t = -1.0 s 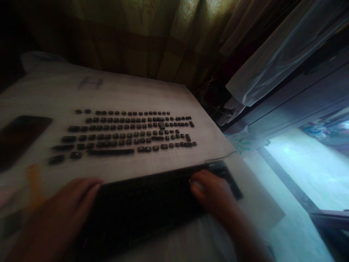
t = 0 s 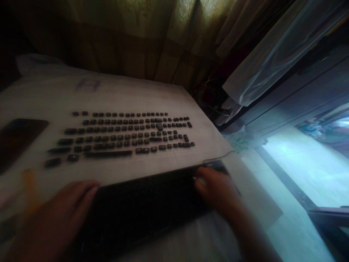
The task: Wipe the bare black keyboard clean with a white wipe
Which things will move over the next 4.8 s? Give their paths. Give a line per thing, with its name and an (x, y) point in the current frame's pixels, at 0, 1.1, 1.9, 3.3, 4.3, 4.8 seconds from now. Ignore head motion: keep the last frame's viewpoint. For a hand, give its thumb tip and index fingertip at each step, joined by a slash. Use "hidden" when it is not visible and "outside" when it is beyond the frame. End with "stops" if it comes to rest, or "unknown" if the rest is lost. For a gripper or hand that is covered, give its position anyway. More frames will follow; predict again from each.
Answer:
white wipe: (200, 181) (200, 182) (209, 172) (196, 181) (201, 175) (199, 181)
bare black keyboard: (154, 209) (154, 209) (159, 210) (156, 200) stops
left hand: (91, 190)/(95, 187) (91, 186)/(98, 186) (114, 205)/(118, 196) (178, 216)/(183, 204) (176, 216)/(183, 205) (180, 218)/(183, 205)
right hand: (200, 181)/(197, 181) (200, 181)/(197, 179) (201, 172)/(197, 171) (192, 181)/(188, 183) (197, 174)/(195, 176) (195, 178)/(191, 181)

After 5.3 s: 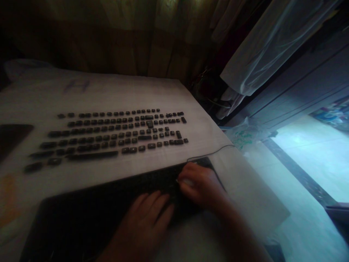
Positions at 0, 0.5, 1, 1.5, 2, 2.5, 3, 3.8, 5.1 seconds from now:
white wipe: (186, 182) (193, 178) (191, 179) (197, 175) (194, 181) (194, 178) (202, 175) (200, 177) (199, 177)
right hand: (184, 181)/(179, 184) (190, 178)/(188, 177) (190, 179)/(188, 179) (194, 174)/(192, 174) (193, 179)/(189, 181) (192, 177)/(188, 178) (199, 173)/(195, 175) (196, 177)/(192, 178) (198, 177)/(194, 178)

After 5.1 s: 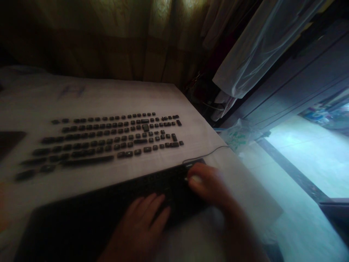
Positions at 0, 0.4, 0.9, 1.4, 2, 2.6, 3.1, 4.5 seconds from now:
white wipe: (195, 179) (209, 166) (193, 178) (194, 181) (197, 178) (193, 182) (205, 175) (201, 176)
bare black keyboard: (130, 210) (130, 209) (123, 210) stops
left hand: (159, 224)/(168, 210) (154, 223)/(166, 206) (152, 230)/(159, 211) (154, 229)/(160, 210) (154, 230)/(161, 210) (154, 230)/(161, 210) (153, 230)/(160, 210) (152, 232)/(158, 210)
right hand: (193, 178)/(189, 180) (202, 165)/(202, 166) (190, 177)/(186, 179) (192, 182)/(188, 183) (193, 177)/(188, 179) (192, 182)/(187, 183) (199, 174)/(196, 173) (198, 175)/(193, 174)

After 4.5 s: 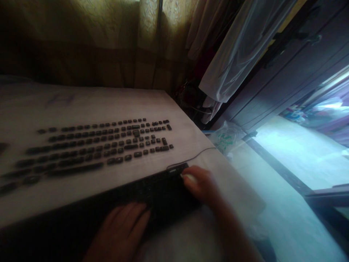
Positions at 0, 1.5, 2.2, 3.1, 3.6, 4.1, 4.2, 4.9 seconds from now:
white wipe: (190, 178) (192, 180) (191, 180) (193, 177) (193, 176) (201, 178) (199, 178) (198, 186)
right hand: (186, 177)/(182, 177) (189, 178)/(187, 180) (190, 178)/(189, 180) (191, 175)/(189, 177) (190, 175)/(187, 177) (199, 175)/(197, 178) (197, 175)/(195, 178) (195, 183)/(192, 185)

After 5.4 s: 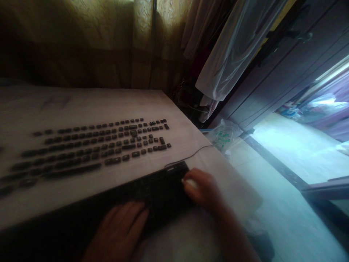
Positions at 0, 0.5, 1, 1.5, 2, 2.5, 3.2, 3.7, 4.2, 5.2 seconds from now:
white wipe: (190, 183) (191, 183) (191, 186) (184, 185) (185, 187) (188, 188) (188, 193) stops
right hand: (187, 181)/(185, 183) (188, 181)/(186, 184) (188, 184)/(187, 188) (181, 183)/(178, 186) (182, 184)/(180, 188) (185, 186)/(183, 190) (186, 192)/(184, 195) stops

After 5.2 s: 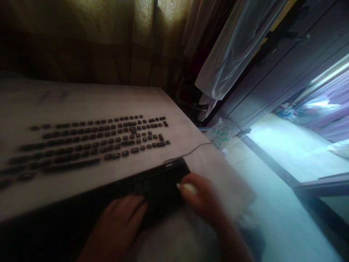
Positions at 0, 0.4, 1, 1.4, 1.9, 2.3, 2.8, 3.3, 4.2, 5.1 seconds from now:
white wipe: (188, 188) (181, 184) (190, 196) (190, 196) (155, 229) (165, 229) (201, 181) (199, 181) (194, 182) (192, 182)
left hand: (140, 227)/(147, 206) (140, 228)/(147, 206) (141, 227)/(146, 206) (142, 227)/(149, 208) (154, 236)/(155, 225) (163, 240)/(157, 229) (147, 222)/(149, 214) (146, 218)/(149, 197) stops
right hand: (184, 186)/(181, 188) (178, 184)/(175, 186) (185, 196)/(183, 200) (185, 198)/(186, 194) (156, 236)/(155, 237) (164, 232)/(158, 224) (195, 181)/(190, 176) (182, 180)/(178, 179) (192, 182)/(187, 180) (192, 184)/(186, 181)

